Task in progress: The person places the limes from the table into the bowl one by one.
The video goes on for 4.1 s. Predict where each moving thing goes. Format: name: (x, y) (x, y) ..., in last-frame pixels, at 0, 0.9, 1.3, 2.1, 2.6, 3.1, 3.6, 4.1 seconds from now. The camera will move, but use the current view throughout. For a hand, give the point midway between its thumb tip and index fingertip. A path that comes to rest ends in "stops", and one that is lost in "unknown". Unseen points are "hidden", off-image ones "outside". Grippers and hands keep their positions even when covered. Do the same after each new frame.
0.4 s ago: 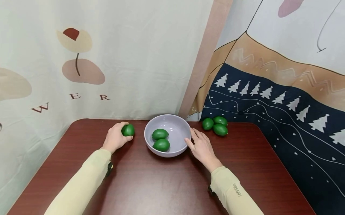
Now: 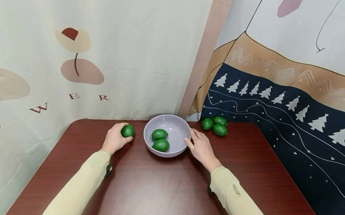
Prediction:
green lime: (127, 131) (129, 129) (130, 127) (137, 124) (143, 124) (150, 126) (157, 129) (163, 133)
left hand: (125, 131) (125, 128) (127, 127) (134, 124) (140, 125) (147, 127) (155, 131) (161, 134)

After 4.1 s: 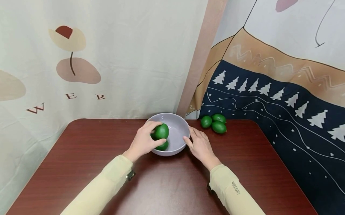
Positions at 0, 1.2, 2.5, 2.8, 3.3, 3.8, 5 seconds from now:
green lime: (161, 132) (171, 138) (174, 142) stops
left hand: (159, 133) (169, 139) (172, 143) (172, 143) (171, 142) (166, 139) (146, 128)

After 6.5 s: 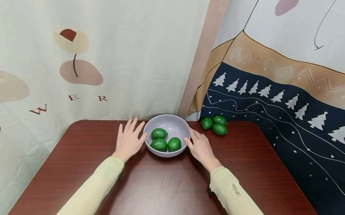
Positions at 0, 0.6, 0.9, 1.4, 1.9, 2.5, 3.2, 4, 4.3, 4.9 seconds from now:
right hand: (182, 134) (182, 134) (182, 134) (182, 134) (184, 134) (197, 133) (210, 132) (217, 128) stops

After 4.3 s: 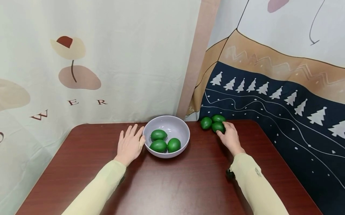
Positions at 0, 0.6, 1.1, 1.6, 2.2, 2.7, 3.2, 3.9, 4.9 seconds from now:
green lime: (218, 128) (218, 128) (218, 129) (218, 131) (218, 132) (217, 132) (213, 131) (204, 127) (198, 127)
right hand: (216, 126) (215, 127) (215, 128) (215, 129) (215, 131) (214, 131) (209, 130) (200, 127) (193, 126)

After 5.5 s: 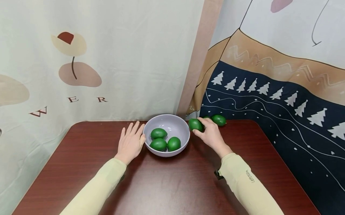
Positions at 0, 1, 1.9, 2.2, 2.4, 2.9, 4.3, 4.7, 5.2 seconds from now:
green lime: (196, 125) (190, 124) (185, 125) (183, 126) (181, 127) (178, 128) (174, 129) (172, 130) (172, 132)
right hand: (191, 124) (184, 123) (179, 124) (177, 125) (175, 126) (173, 128) (167, 129) stops

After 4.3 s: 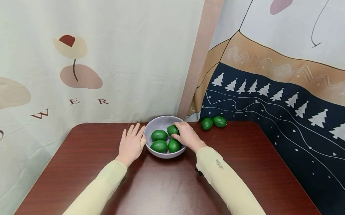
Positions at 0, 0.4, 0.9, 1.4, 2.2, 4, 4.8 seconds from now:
right hand: (168, 130) (167, 131) (168, 131) (169, 129) (175, 125) (190, 123) (197, 122)

